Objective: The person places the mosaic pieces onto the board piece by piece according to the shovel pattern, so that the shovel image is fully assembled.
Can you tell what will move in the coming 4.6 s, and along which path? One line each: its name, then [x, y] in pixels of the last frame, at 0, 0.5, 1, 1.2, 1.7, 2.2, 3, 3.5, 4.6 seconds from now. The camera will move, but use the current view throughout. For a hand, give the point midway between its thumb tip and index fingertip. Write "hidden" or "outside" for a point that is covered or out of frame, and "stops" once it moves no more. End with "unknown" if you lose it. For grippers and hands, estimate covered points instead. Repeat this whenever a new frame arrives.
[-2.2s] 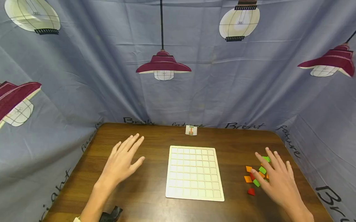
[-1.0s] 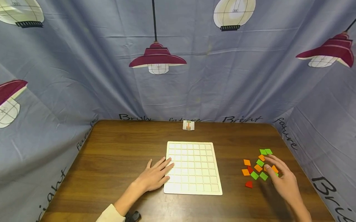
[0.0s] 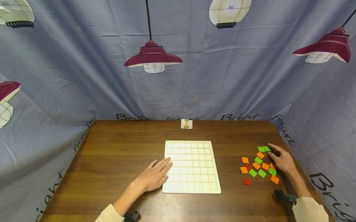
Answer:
green square mosaic tile: [266, 149] [266, 148] [258, 143] [247, 141] [220, 141] [198, 143] [194, 145] stops
right hand: [273, 148] [271, 149] [263, 144] [252, 142] [223, 141] [201, 144] [196, 145] [203, 143] [267, 148]

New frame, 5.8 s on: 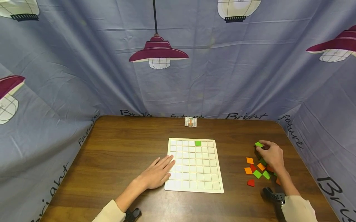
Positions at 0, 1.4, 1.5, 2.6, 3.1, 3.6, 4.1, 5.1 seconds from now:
green square mosaic tile: [259, 144] [198, 142] [196, 142] [192, 143] stops
right hand: [263, 145] [201, 143] [198, 143] [194, 144] [197, 141] [210, 141] [230, 146] [271, 166]

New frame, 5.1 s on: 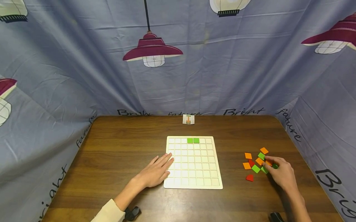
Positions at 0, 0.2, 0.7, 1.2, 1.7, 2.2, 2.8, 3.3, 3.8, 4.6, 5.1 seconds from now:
green square mosaic tile: [261, 156] [261, 156] [259, 154] [259, 152] [258, 152] [256, 152] [248, 146] [219, 136] [195, 136] [184, 140] [184, 140]
right hand: [269, 161] [268, 160] [264, 156] [266, 154] [263, 153] [260, 152] [251, 146] [222, 136] [197, 137] [185, 141] [185, 141]

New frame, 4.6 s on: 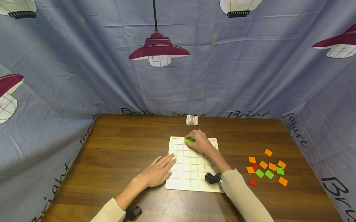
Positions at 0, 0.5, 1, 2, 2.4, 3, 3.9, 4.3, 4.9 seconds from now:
orange square mosaic tile: [268, 152] [268, 152] [268, 152] [268, 152] [268, 152] [268, 152] [249, 148] [228, 147] [200, 147]
right hand: [188, 142] [188, 142] [199, 140] [266, 147] [271, 151] [271, 152] [252, 148] [231, 147] [202, 147]

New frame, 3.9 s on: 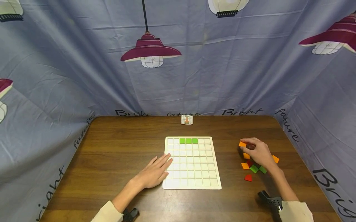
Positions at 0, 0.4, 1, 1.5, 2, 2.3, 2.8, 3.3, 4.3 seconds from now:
orange square mosaic tile: [243, 144] [222, 144] [195, 145] [190, 146] stops
right hand: [246, 145] [225, 145] [198, 146] [191, 147] [191, 147] [191, 147] [208, 145] [237, 147] [251, 155]

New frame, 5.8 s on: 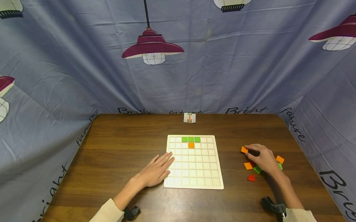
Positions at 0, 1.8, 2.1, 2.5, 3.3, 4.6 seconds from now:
orange square mosaic tile: [244, 150] [191, 151] stops
right hand: [249, 151] [195, 151] [195, 152] [195, 151] [203, 150] [253, 167]

